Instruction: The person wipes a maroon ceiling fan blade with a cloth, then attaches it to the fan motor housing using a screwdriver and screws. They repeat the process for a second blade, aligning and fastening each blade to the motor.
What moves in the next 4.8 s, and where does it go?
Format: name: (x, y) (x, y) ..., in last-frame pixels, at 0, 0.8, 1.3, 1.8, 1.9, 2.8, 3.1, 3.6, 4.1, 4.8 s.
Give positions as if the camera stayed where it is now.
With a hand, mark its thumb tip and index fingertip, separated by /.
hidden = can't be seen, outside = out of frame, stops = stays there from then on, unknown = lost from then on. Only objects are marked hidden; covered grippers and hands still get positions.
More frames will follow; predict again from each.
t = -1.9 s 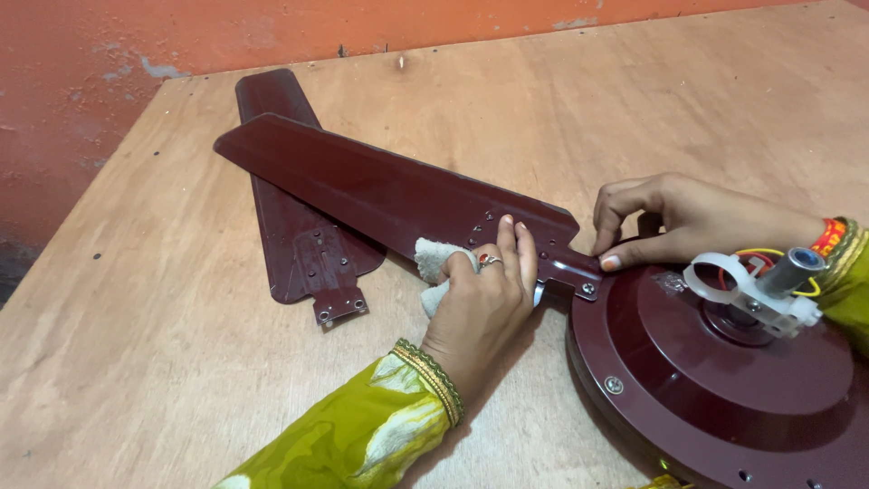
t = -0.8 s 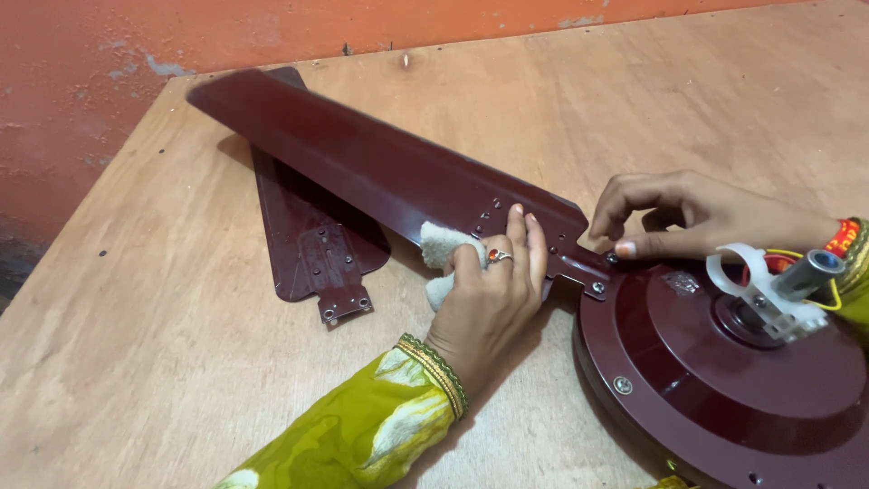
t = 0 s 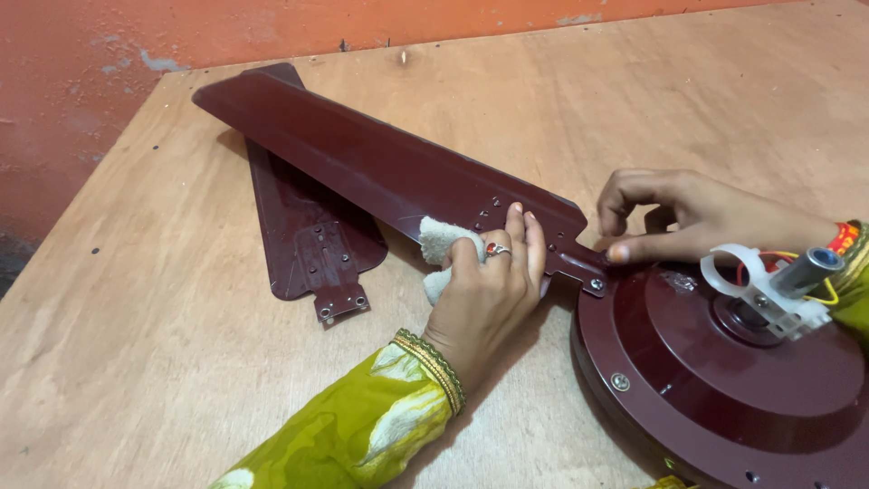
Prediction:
maroon fan motor housing: (730, 357) (730, 357) (730, 357) (733, 365) (734, 358) (835, 441) (835, 441) (835, 441) (835, 441) outside
maroon fan blade: (401, 174) (407, 176) (408, 178) (481, 145) (527, 140) (542, 141) stops
off-white cloth: (440, 249) (445, 245) (445, 245) (449, 216) (440, 224) (310, 237) (271, 256) (856, 410) (864, 347) outside
left hand: (522, 290)/(523, 212) (525, 285)/(524, 211) (527, 288)/(525, 212) (520, 221)/(534, 174) (527, 246)/(532, 190) (405, 231)/(386, 209) (383, 230)/(352, 221) outside outside outside
right hand: (621, 255)/(622, 242) (606, 263)/(608, 254) (615, 260)/(620, 261) (632, 227)/(634, 232) (661, 211)/(650, 216) outside outside/(821, 459) outside outside outside/(866, 369)

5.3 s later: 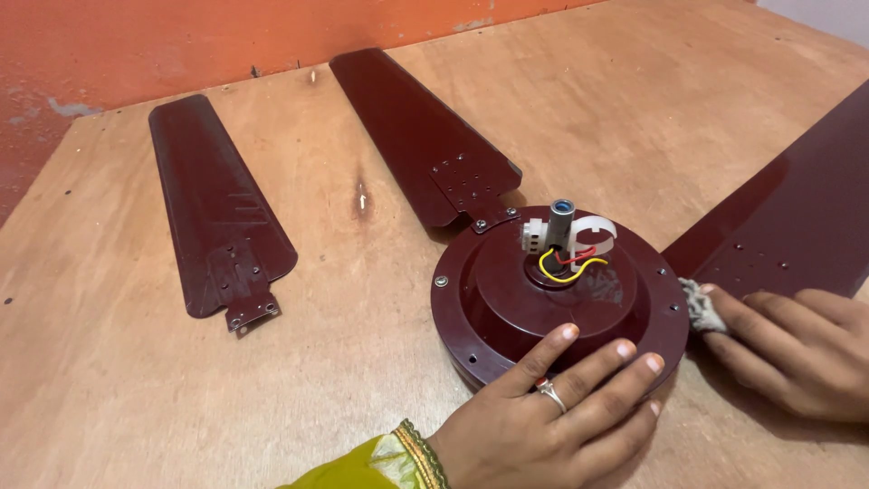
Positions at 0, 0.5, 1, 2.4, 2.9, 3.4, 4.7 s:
maroon fan blade: (787, 211) (797, 191) (755, 204) (799, 217) hidden (808, 238) (824, 235)
off-white cloth: (702, 308) (796, 277) (640, 297) (594, 402) (639, 311) (635, 252) (751, 223)
left hand: (630, 455)/(647, 412) (548, 401)/(602, 360) (552, 393)/(592, 360) (570, 424)/(589, 325) (627, 440)/(638, 399) (601, 426)/(611, 403) (619, 439)/(626, 404)
right hand: (711, 348)/(716, 321) (710, 341)/(728, 322) (684, 347)/(689, 325) (615, 434)/(598, 387) (705, 393)/(623, 279) (695, 284)/(659, 229) (770, 220)/(740, 197)

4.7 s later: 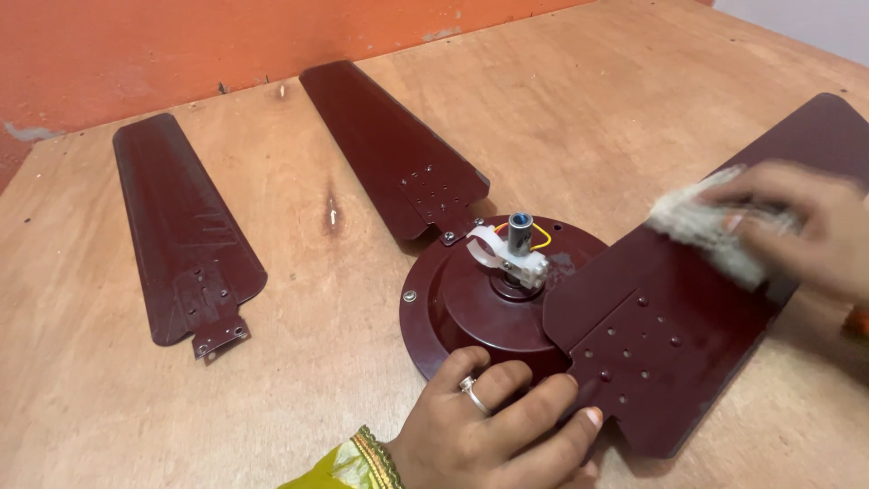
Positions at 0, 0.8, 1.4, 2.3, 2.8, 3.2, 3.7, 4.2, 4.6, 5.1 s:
maroon fan blade: (720, 265) (740, 271) (758, 250) (760, 241) (722, 262) (743, 238) (721, 260) (736, 251) (728, 208) (674, 233)
off-white cloth: (713, 224) (735, 179) (637, 377) (615, 361) (737, 145) (630, 345) (726, 239) outside (591, 263) (729, 133)
left hand: (582, 450)/(587, 415) (577, 444)/(570, 451) (584, 432)/(573, 449) (599, 442)/(593, 439) (579, 420)/(586, 405) (579, 411)/(582, 362) (577, 428)/(575, 365) (540, 367)/(559, 332) (491, 312)/(506, 269) (493, 312)/(508, 263)
right hand: (730, 221)/(701, 199) (714, 204)/(749, 193) (692, 429)/(646, 394) (667, 422)/(598, 357) (756, 161)/(745, 124) (687, 454)/(612, 304) (741, 260)/(698, 209) (832, 179)/outside (605, 383)/(592, 253) (731, 162)/(758, 88)

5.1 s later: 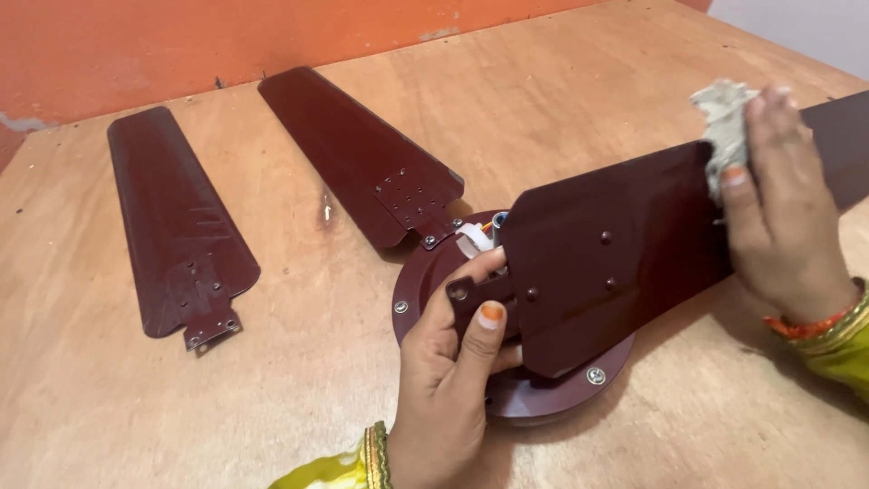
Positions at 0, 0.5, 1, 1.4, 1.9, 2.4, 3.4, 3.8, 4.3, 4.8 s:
maroon fan motor housing: (509, 321) (509, 321) (509, 321) (509, 321) (509, 321) (509, 321) (509, 321) (509, 321) (509, 321) (526, 296)
maroon fan blade: (360, 158) (360, 158) (360, 158) (360, 158) (360, 158) (360, 158) (360, 158) (360, 158) (360, 158) (405, 140)
maroon fan blade: (672, 228) (700, 215) (691, 226) (694, 216) (670, 227) (689, 216) (748, 272) (763, 225) (755, 249) (754, 250)
off-white cloth: (726, 133) (541, 335) (654, 169) (553, 340) (765, 113) (568, 351) (679, 397) stops
left hand: (494, 303)/(508, 257) (491, 301)/(506, 254) (480, 296)/(498, 249) (482, 297)/(498, 252) (487, 299)/(498, 250) (491, 302)/(498, 251) (598, 431)/(578, 314) (611, 465)/(650, 404) (586, 457)/(600, 431) (622, 441)/(629, 386)
right hand: (727, 161)/(755, 90) (598, 386)/(552, 331) (660, 227)/(674, 139) (601, 411)/(555, 362) (786, 124)/(790, 89) (618, 391)/(576, 335) (772, 264)/(790, 217) (781, 237)/(754, 177) (777, 273)/(695, 236) (776, 270)/(705, 236)

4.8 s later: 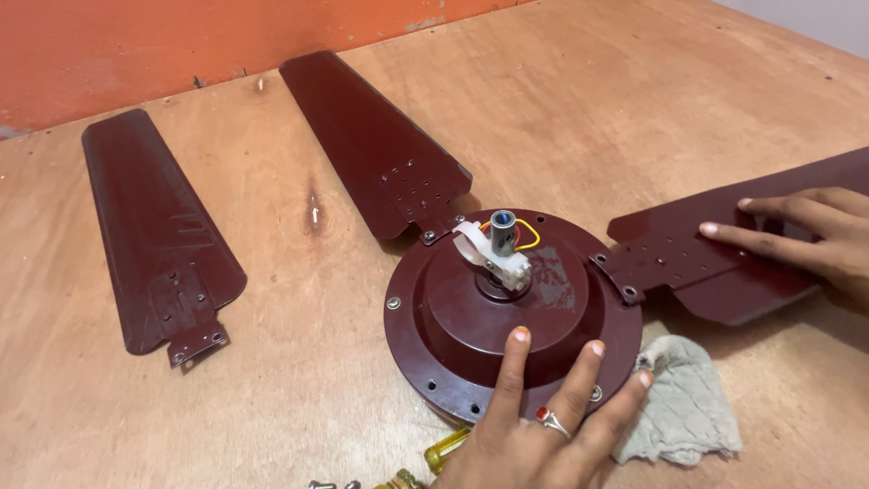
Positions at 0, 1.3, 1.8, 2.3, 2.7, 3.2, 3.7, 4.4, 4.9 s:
maroon fan blade: (372, 145) (351, 159) (353, 163) (342, 164) stops
maroon fan blade: (754, 238) (771, 242) (778, 227) (765, 233) (767, 235) (760, 233) (745, 238) (764, 236) (753, 234)
small silver screw: (320, 485) hidden hidden hidden hidden hidden (375, 486) hidden hidden
left hand: (623, 450)/(628, 391) (614, 416)/(615, 353) (618, 423)/(627, 354) (414, 323)/(420, 255) (367, 248)/(342, 201) (328, 379)/(306, 382) (378, 465)/(372, 439) (590, 343)/(600, 318) (616, 243)/(611, 240)
right hand: (778, 257)/(703, 225) (761, 335)/(683, 254) (743, 310)/(682, 230) (748, 324)/(679, 242) (744, 330)/(675, 248) (722, 339)/(680, 259) (727, 330)/(688, 252) (759, 302)/(703, 234) (748, 300)/(704, 228)

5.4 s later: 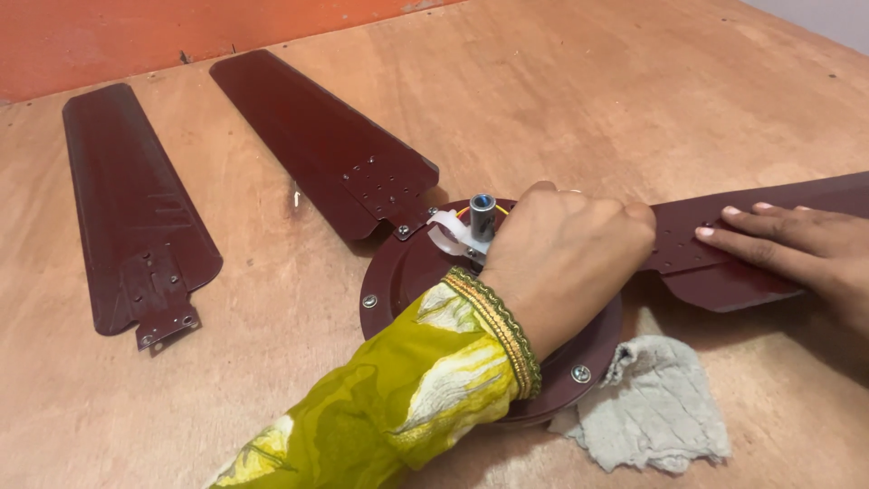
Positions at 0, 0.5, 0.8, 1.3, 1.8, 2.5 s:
left hand: (614, 238)/(613, 226) (620, 237)/(613, 236) (617, 235)/(609, 237) (620, 240)/(611, 239) (617, 239)/(612, 245) (612, 240)/(604, 246)

